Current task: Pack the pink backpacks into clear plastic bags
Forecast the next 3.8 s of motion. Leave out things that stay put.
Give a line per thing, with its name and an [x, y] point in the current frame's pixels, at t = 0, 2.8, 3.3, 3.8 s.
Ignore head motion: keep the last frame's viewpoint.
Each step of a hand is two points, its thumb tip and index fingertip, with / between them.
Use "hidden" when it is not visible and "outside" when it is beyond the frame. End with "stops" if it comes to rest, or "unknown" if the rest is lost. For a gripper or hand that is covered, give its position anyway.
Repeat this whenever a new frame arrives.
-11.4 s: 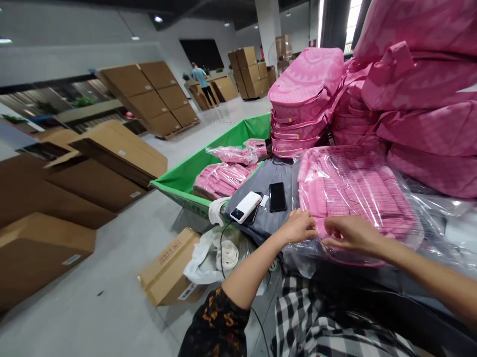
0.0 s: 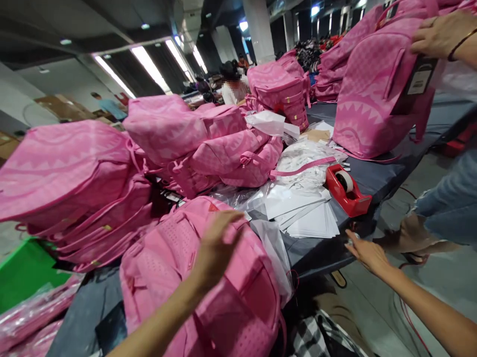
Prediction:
pink backpack: [201, 288] [214, 268] [191, 268] [174, 272]
black thread snips: hidden hidden [160, 236] [105, 252]
left hand: [244, 226]/[245, 223] [104, 259]/[104, 259] [110, 260]/[112, 258] [96, 269]/[108, 263]

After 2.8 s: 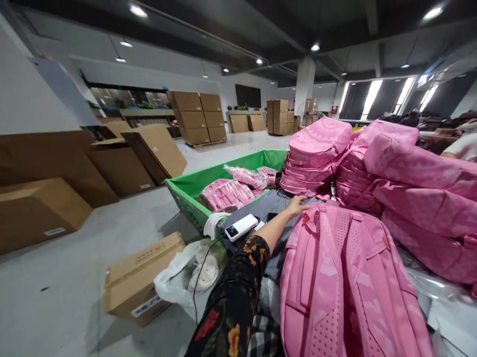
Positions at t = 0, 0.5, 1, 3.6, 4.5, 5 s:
pink backpack: [347, 283] [338, 261] [333, 251] [345, 277] [340, 285] [338, 270]
black thread snips: hidden [376, 237] [315, 200] hidden hidden hidden
left hand: [310, 202]/[307, 201] [308, 204]/[309, 204] [304, 202]/[307, 204] [327, 207]/[326, 206] [329, 221]/[326, 222] [352, 246]/[341, 226]

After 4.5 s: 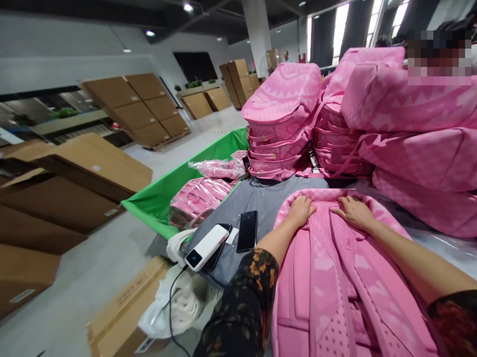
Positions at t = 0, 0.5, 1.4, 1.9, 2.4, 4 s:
pink backpack: [339, 283] [334, 266] [334, 257] [335, 276] [327, 254] [329, 285]
left hand: [314, 204]/[311, 205] [346, 234]/[329, 207] [330, 217]/[321, 201] [324, 207]/[322, 196] [341, 321]/[331, 313] [343, 274]/[334, 239]
right hand: [333, 207]/[339, 204] [328, 202]/[330, 205] [337, 191]/[332, 184] [324, 238]/[318, 222] [322, 244]/[316, 233] [371, 215]/[361, 212]

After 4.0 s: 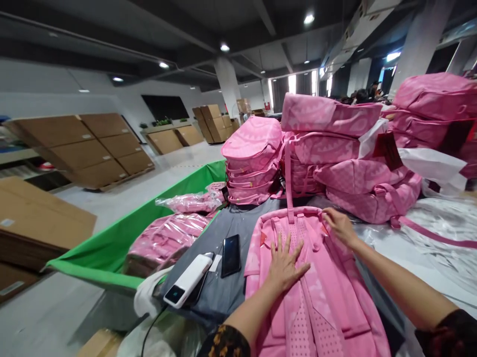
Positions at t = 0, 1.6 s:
pink backpack: [306, 283] [298, 291]
left hand: [312, 266]/[303, 242] [311, 281]/[308, 260]
right hand: [323, 216]/[318, 216] [312, 241]/[313, 243]

